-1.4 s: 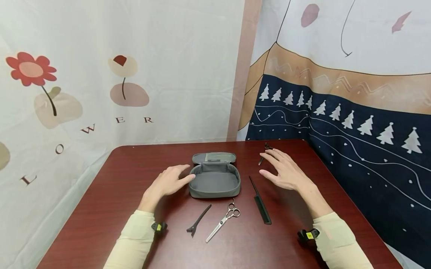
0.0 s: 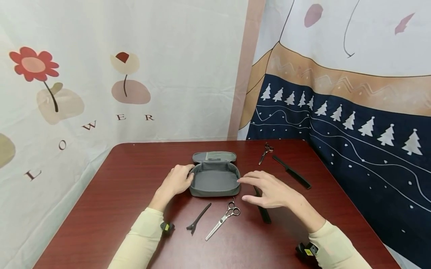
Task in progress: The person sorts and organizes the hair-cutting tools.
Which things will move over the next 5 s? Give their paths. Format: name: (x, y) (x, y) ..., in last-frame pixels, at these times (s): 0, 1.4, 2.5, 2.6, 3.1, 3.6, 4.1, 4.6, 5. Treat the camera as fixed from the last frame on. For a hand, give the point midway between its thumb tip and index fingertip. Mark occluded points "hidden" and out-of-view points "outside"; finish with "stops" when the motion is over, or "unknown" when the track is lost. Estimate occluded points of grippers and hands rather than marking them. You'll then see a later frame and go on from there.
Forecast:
right hand: (235, 191) (227, 211) (230, 212) (231, 212) (235, 211) (235, 212) (236, 212) (238, 215) (237, 216)

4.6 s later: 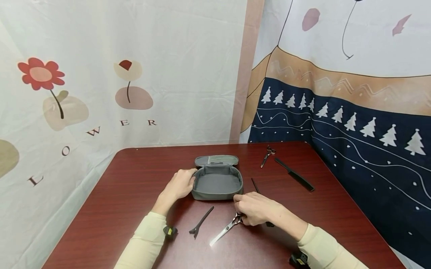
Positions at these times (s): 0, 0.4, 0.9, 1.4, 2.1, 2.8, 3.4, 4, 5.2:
silver hair scissors: (228, 227) (229, 227) (228, 227) (229, 219) (232, 190) (234, 170) (234, 164) (235, 162) (232, 166)
left hand: (190, 175) (190, 175) (190, 175) (190, 175) (190, 175) (191, 175) (191, 172) (193, 153) (214, 162)
right hand: (240, 218) (240, 219) (240, 219) (239, 212) (243, 187) (246, 170) (247, 164) stops

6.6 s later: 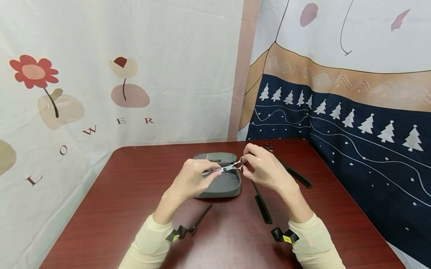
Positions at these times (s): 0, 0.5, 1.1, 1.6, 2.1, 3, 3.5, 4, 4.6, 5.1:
silver hair scissors: (226, 169) (224, 168) (221, 166) (220, 164) (220, 159) (223, 156) (225, 155) (226, 155) stops
left hand: (216, 172) (214, 171) (211, 169) (209, 167) (207, 162) (212, 159) (214, 160) (215, 161) stops
right hand: (239, 165) (236, 163) (233, 162) (232, 162) (234, 148) (244, 137) (234, 144) (228, 152) (226, 155) (227, 155)

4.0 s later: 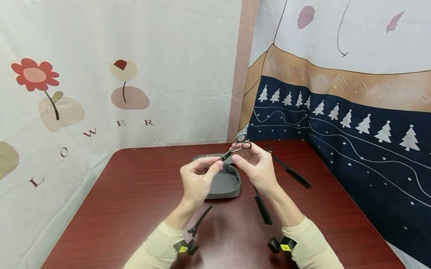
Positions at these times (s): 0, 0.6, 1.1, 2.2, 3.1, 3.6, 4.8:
silver hair scissors: (226, 156) (227, 159) (228, 159) (231, 157) (235, 158) (237, 161) (239, 169)
left hand: (215, 161) (216, 163) (217, 163) (221, 162) (191, 144) (184, 141) (203, 154)
right hand: (228, 153) (226, 156) (226, 156) (229, 154) (232, 154) (230, 162) (234, 171)

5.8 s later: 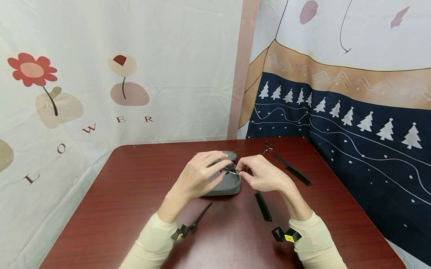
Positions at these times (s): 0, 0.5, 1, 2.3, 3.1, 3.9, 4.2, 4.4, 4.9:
silver hair scissors: (238, 173) (236, 174) (236, 175) (233, 172) (231, 171) (220, 161) (214, 157) (209, 154) (200, 151)
left hand: (221, 168) (220, 170) (218, 172) (216, 171) (211, 168) (196, 160) (190, 158) (186, 156) (179, 154)
right hand: (233, 175) (233, 177) (231, 178) (227, 175) (224, 173) (228, 159) (233, 151) (236, 148) (235, 146)

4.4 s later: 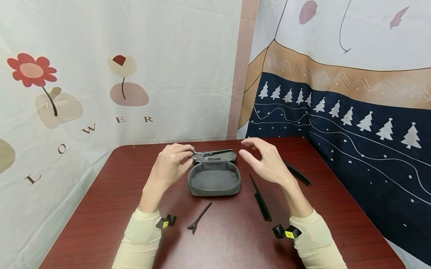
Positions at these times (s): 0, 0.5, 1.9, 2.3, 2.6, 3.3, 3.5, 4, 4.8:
silver hair scissors: (209, 154) (199, 151) (199, 155) (200, 156) (198, 154) (195, 152) (194, 152) (189, 147) (183, 145)
left hand: (186, 156) (179, 154) (179, 160) (180, 159) (180, 158) (176, 156) (175, 156) (171, 151) (163, 149)
right hand: (236, 148) (235, 146) (230, 155) (228, 156) (227, 157) (229, 153) stops

